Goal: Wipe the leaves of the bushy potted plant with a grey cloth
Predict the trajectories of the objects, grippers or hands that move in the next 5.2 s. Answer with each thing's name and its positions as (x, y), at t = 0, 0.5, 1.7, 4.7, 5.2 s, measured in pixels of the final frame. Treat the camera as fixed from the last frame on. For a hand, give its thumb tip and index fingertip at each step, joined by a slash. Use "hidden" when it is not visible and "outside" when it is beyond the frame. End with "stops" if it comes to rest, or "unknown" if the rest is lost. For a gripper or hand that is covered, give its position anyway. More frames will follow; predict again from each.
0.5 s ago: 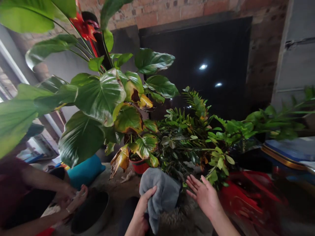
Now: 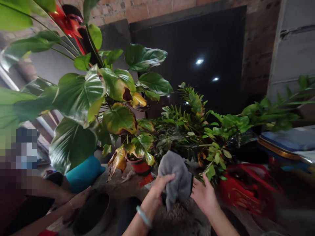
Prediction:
grey cloth: (176, 176) (178, 167) (183, 186) (159, 160) (174, 159)
left hand: (177, 174)/(175, 169) (178, 168)/(175, 164) (191, 200)/(190, 195) unknown
right hand: (200, 171)/(188, 175) (199, 170)/(189, 172) (183, 192)/(185, 192) (166, 168)/(163, 161) (178, 164)/(178, 158)

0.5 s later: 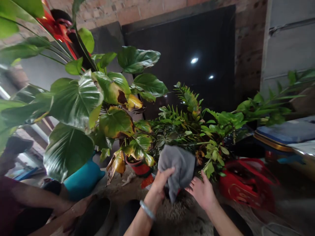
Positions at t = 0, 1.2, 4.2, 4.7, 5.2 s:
grey cloth: (177, 167) (183, 185) (157, 161) (172, 159) (186, 175)
left hand: (177, 168)/(174, 164) (191, 199)/(190, 194) unknown
right hand: (198, 169)/(188, 172) (182, 192)/(185, 192) (164, 169)/(161, 162) (176, 164)/(176, 159) (190, 172)/(190, 169)

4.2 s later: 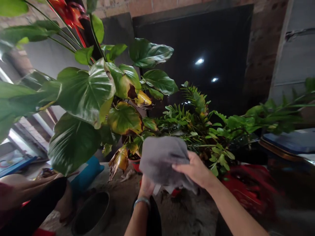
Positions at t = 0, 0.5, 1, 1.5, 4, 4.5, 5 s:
grey cloth: (165, 161) (180, 159) (194, 177) (192, 183) (169, 187) (170, 180) (174, 189)
right hand: (173, 169)/(169, 161) (185, 165)/(184, 159) (199, 174)/(197, 171) (195, 174)/(192, 175) (172, 184)/(171, 180) (171, 181)/(171, 177) (179, 198)/(178, 193)

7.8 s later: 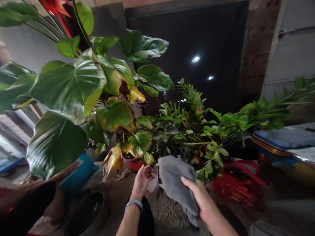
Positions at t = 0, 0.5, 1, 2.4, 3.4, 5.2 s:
grey cloth: hidden (165, 192) (165, 193) (186, 148) (166, 155) (164, 186)

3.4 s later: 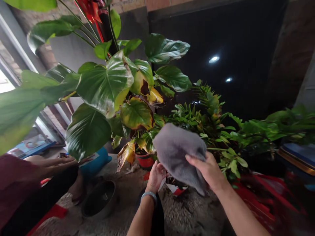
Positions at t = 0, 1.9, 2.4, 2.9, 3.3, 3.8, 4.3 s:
grey cloth: (181, 155) (174, 185) (187, 174) (200, 163) (209, 144) (212, 144) (211, 156)
left hand: (158, 159)/(163, 163) (156, 159)/(165, 163) (156, 159)/(164, 163) (157, 160)/(163, 162) (158, 160)/(164, 162) (161, 161)/(166, 161) (166, 164)/(168, 164)
right hand: (184, 158)/(182, 157) (176, 185)/(177, 182) unknown

